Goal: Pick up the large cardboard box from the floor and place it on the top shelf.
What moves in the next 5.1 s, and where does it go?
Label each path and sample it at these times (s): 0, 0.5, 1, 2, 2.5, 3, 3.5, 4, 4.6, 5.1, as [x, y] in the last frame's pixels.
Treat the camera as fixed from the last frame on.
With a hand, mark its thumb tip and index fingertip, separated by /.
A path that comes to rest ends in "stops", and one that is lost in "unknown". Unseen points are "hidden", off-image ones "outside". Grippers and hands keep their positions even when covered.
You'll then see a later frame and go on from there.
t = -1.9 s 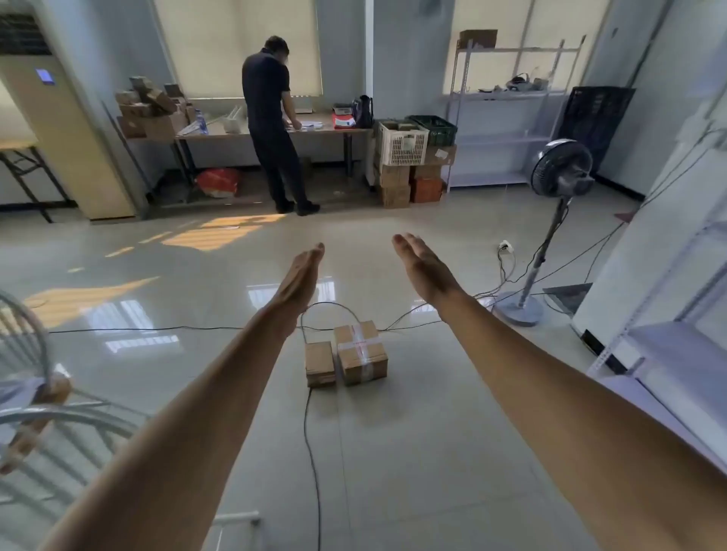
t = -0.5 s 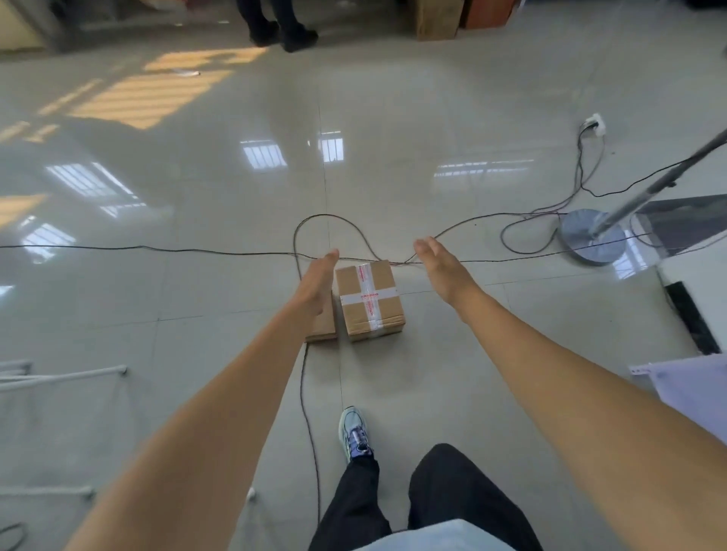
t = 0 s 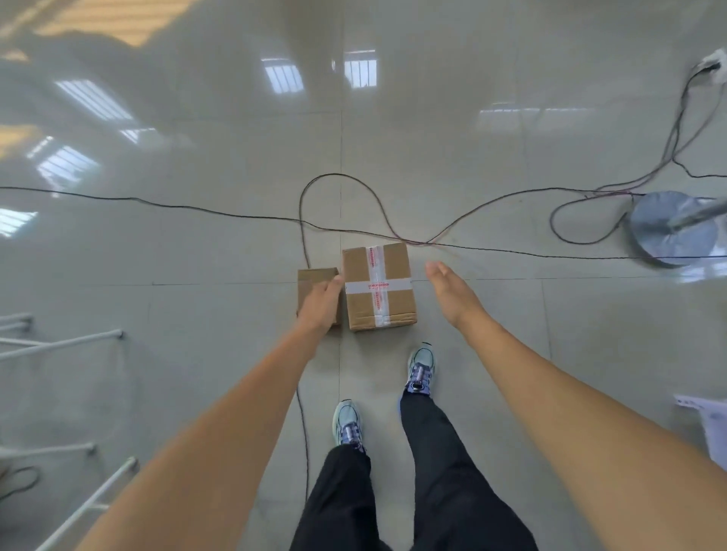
large taped cardboard box: [378, 286] [378, 286] [378, 286] [387, 252] [386, 160] outside outside outside outside outside
left hand: [338, 274]/[332, 283] [353, 278]/[348, 288] [349, 278]/[348, 288] [331, 237]/[346, 249] [291, 143]/[324, 156] outside outside outside outside outside
right hand: [428, 263]/[434, 260] [422, 264]/[422, 271] [413, 268]/[414, 278] [432, 226]/[415, 236] [474, 93]/[446, 123] outside outside outside unknown

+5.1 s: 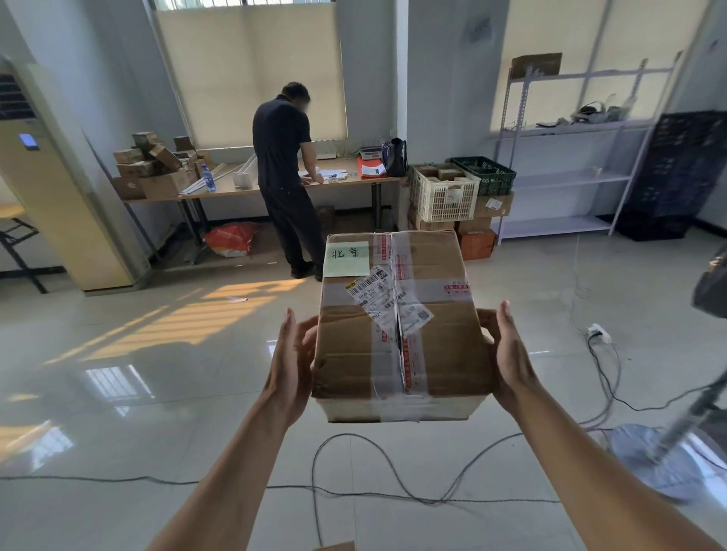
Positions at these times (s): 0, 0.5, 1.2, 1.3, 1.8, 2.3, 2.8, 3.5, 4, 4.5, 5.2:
large taped cardboard box: [401, 326] [448, 323] outside outside outside hidden hidden hidden hidden hidden hidden
left hand: [291, 310]/[332, 319] [349, 304]/[387, 301] [621, 351]/[672, 360] [714, 383]/outside outside unknown
right hand: [504, 301]/[462, 315] [573, 325]/[519, 314] outside outside unknown

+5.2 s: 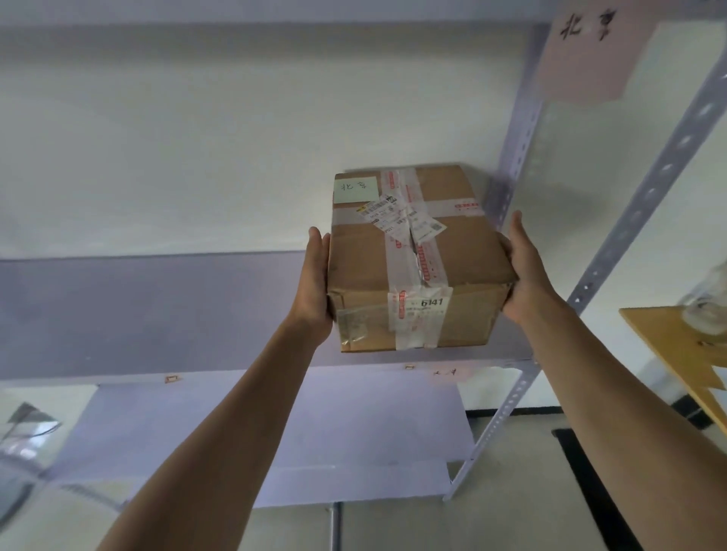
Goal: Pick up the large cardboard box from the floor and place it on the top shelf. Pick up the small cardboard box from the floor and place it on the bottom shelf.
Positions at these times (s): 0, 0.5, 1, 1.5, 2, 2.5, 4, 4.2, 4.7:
large taped cardboard box: [416, 259] [410, 272] [402, 277] [402, 277] [402, 277] hidden hidden hidden hidden
left hand: [315, 234]/[373, 232] [332, 246]/[374, 249] [317, 232]/[323, 243] [176, 265]/[195, 258] outside unknown
right hand: [513, 214]/[468, 230] [509, 236]/[469, 246] [519, 204]/[485, 214] [378, 165]/[351, 169] outside unknown

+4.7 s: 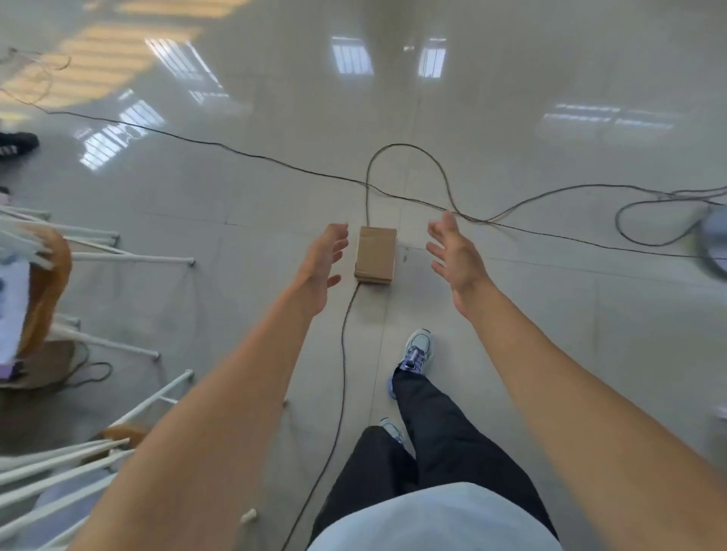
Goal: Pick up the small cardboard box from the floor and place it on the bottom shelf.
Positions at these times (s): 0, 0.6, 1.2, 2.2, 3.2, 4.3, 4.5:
small cardboard box: [376, 255] [376, 255] [376, 255] [384, 212] [554, 24] outside outside
left hand: [348, 228]/[350, 233] [360, 225]/[359, 234] [358, 241]/[356, 247] [343, 188]/[357, 203] outside outside unknown
right hand: [446, 214]/[429, 224] [412, 216]/[405, 227] [399, 241]/[397, 251] [421, 197]/[404, 204] outside unknown

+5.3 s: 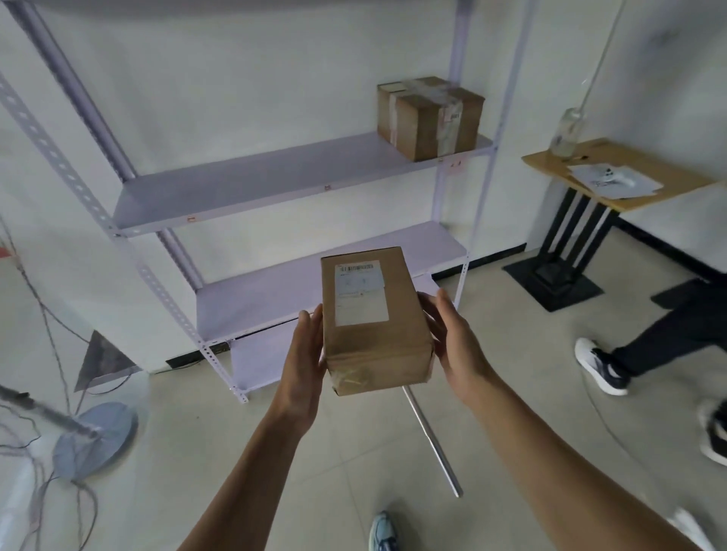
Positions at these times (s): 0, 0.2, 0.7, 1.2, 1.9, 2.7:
small cardboard box: [375, 320] [397, 284] [451, 240] [469, 220] [441, 219] [427, 229]
left hand: [309, 313]/[339, 300] [343, 272]/[371, 266] [409, 231]/[425, 233] [437, 209]/[443, 218] [416, 214]/[429, 222] [412, 230]/[414, 240]
right hand: [439, 293]/[410, 294] [452, 262]/[429, 266] [491, 222]/[473, 227] [499, 199]/[482, 213] [461, 206]/[453, 218] [443, 222]/[437, 231]

